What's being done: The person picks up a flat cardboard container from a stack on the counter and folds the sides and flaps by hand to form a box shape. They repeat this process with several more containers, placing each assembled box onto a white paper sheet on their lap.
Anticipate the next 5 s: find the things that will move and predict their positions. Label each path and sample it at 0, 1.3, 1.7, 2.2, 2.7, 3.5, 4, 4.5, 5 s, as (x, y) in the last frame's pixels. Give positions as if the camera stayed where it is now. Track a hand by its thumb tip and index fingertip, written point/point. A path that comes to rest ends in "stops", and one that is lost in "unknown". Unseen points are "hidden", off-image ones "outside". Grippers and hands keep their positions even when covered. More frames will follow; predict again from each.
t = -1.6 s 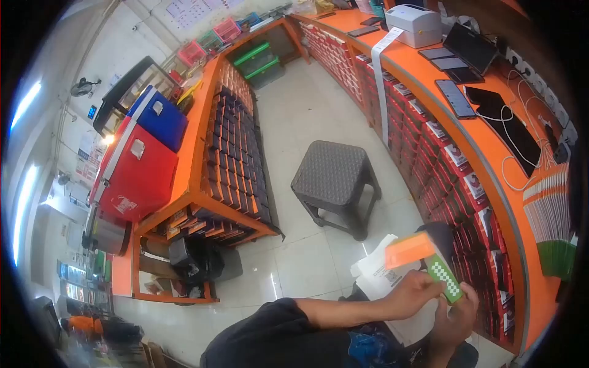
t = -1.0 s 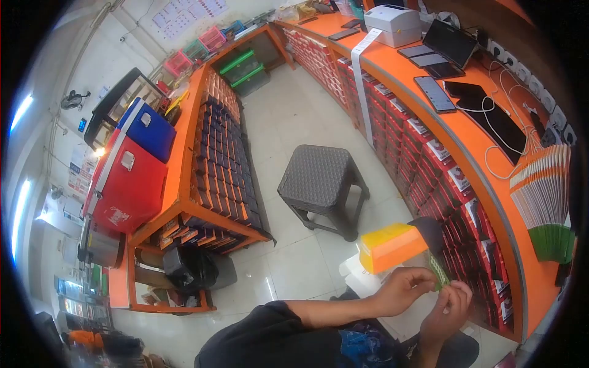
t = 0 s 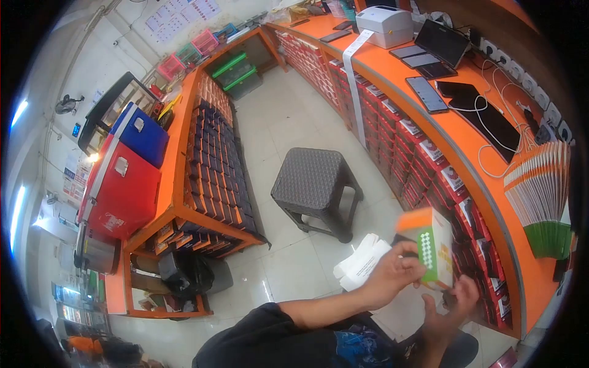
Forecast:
orange, yellow and green cardboard food box: (428, 247) (434, 294) (457, 295) hidden (563, 203) (563, 202) (570, 212) stops
orange, yellow and green cardboard food box: (377, 281) (377, 281) (377, 281) (377, 281) (377, 281) (377, 281) (377, 281) (408, 296) (446, 261)
left hand: (421, 268)/(420, 250) (429, 275)/(435, 272) (452, 276)/(453, 262) (459, 299)/(471, 268) (492, 274)/(510, 254) (540, 209)/(553, 189) (386, 322)/(410, 298) (391, 316)/(405, 300) (445, 291)/(447, 286)
right hand: (437, 296)/(451, 289) (447, 288)/(437, 293) (458, 295)/(444, 286) unknown

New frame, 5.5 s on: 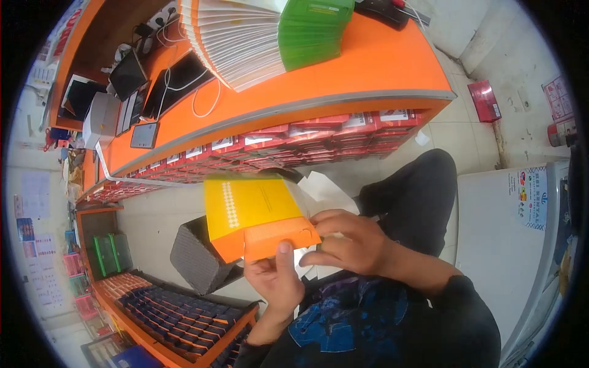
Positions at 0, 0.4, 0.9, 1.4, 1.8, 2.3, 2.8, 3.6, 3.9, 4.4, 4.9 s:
orange, yellow and green cardboard food box: (260, 219) (255, 201) (264, 206) (259, 204) (253, 206) (260, 202) (268, 213) (266, 197) (267, 196) (272, 192) (272, 194)
left hand: (284, 244)/(274, 225) (316, 240)/(300, 217) (299, 227)/(296, 215) (296, 225)/(294, 213) (291, 230)/(291, 213) (269, 234)/(249, 207) (275, 225)/(265, 222) (289, 222)/(281, 224) (290, 224)/(282, 224) (291, 223)/(284, 222) (289, 222)/(284, 219)
right hand: (311, 255)/(315, 246) (324, 231)/(325, 217) (314, 229)/(312, 216) (311, 227)/(309, 216) (306, 235)/(306, 226) (307, 234)/(300, 226) (310, 223)/(302, 208) (308, 222)/(304, 211) (305, 226)/(302, 215) (305, 228)/(304, 216) (307, 226)/(305, 219)

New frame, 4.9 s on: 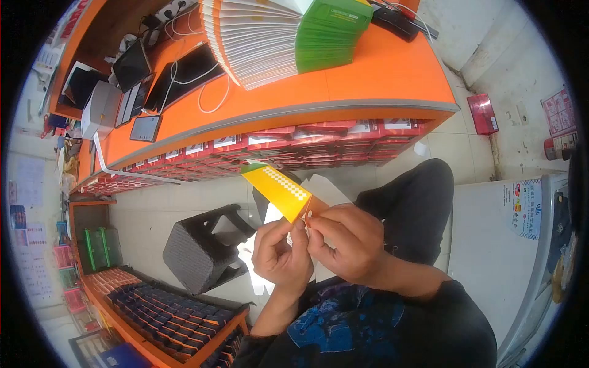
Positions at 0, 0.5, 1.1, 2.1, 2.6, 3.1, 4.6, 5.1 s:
orange, yellow and green cardboard food box: (285, 193) (290, 192) (261, 213) (280, 220) (268, 200) (268, 210) (261, 225) (267, 223)
left hand: (296, 223)/(291, 219) (302, 224)/(297, 216) (321, 242)/(319, 232) (290, 235)/(291, 218) (304, 225)/(295, 213) (280, 237)/(285, 214) (295, 225)/(283, 214) (303, 229)/(295, 217)
right hand: (315, 228)/(315, 220) (317, 225)/(317, 215) (319, 211)/(321, 185) (324, 227)/(321, 217) (317, 225)/(317, 214) (320, 231)/(325, 230) (318, 229)/(319, 223) (314, 236)/(317, 225)

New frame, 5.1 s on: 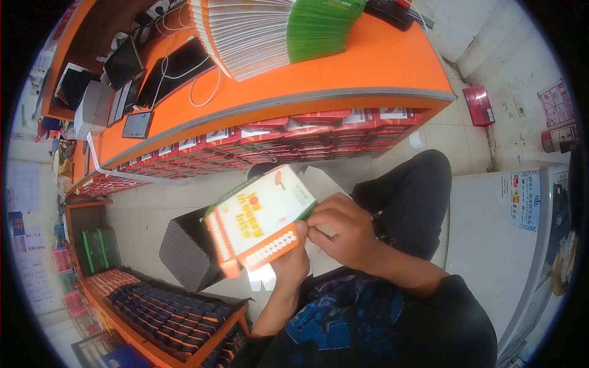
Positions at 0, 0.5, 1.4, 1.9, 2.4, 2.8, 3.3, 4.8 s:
orange, yellow and green cardboard food box: (261, 217) (270, 206) (268, 207) (267, 211) (263, 222) (269, 212) (273, 196) (264, 235)
left hand: (299, 223)/(290, 210) (236, 217)/(228, 205) (283, 224)/(275, 222) (296, 227)/(293, 224) (283, 226)/(282, 217) (286, 228)/(281, 220) (283, 228)/(284, 226) (303, 226)/(304, 214)
right hand: (310, 229)/(312, 217) (313, 228)/(311, 189) (305, 224)/(305, 213) (304, 223)/(303, 213) (302, 228)/(301, 218) (302, 234)/(299, 224) (304, 229)/(310, 216) (317, 218)/(316, 209)

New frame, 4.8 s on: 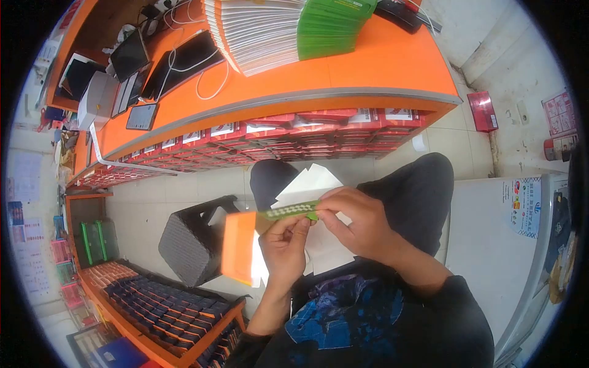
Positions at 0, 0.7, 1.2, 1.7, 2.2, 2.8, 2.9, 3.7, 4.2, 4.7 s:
orange, yellow and green cardboard food box: (267, 230) (257, 201) (318, 230) (333, 255) (320, 229) (392, 125) (462, 17) outside outside outside
left hand: (307, 223)/(307, 211) (295, 219)/(286, 205) (291, 230)/(286, 214) (300, 217)/(315, 221) (292, 219)/(305, 219) (275, 222)/(250, 202) (293, 216)/(269, 197) (296, 206)/(280, 194) (293, 198)/(279, 184) outside
right hand: (321, 215)/(321, 205) (315, 239)/(311, 223) (331, 234)/(334, 210) (327, 215)/(349, 229) (332, 210)/(338, 217) (375, 173)/(362, 156) (415, 59)/(405, 54) outside (302, 1)/outside outside/(300, 0)

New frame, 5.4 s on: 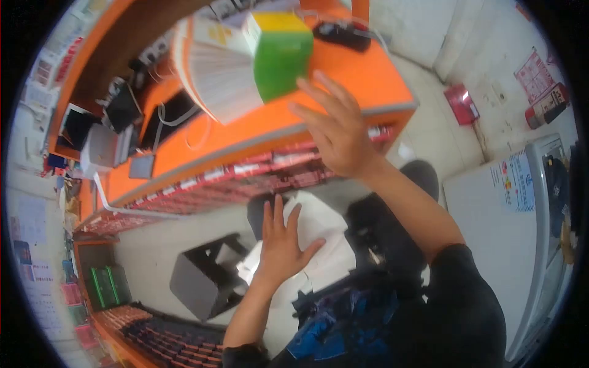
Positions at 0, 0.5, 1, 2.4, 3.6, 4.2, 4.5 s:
orange, yellow and green cardboard food box: (304, 237) (295, 235) (265, 227) (248, 201) (256, 212) (269, 215) (267, 225)
left hand: (318, 240)/(296, 203) (310, 256)/(305, 242) (265, 252)/(263, 251) (300, 241)/(284, 217) (250, 248)/(248, 216) (254, 235)/(242, 232) (257, 236)/(249, 237)
right hand: (310, 124)/(295, 107) (335, 218)/(336, 209) (331, 238)/(331, 223) (307, 231)/(306, 214) (296, 241)/(299, 234) (292, 242)/(286, 235) (292, 230)/(295, 216)

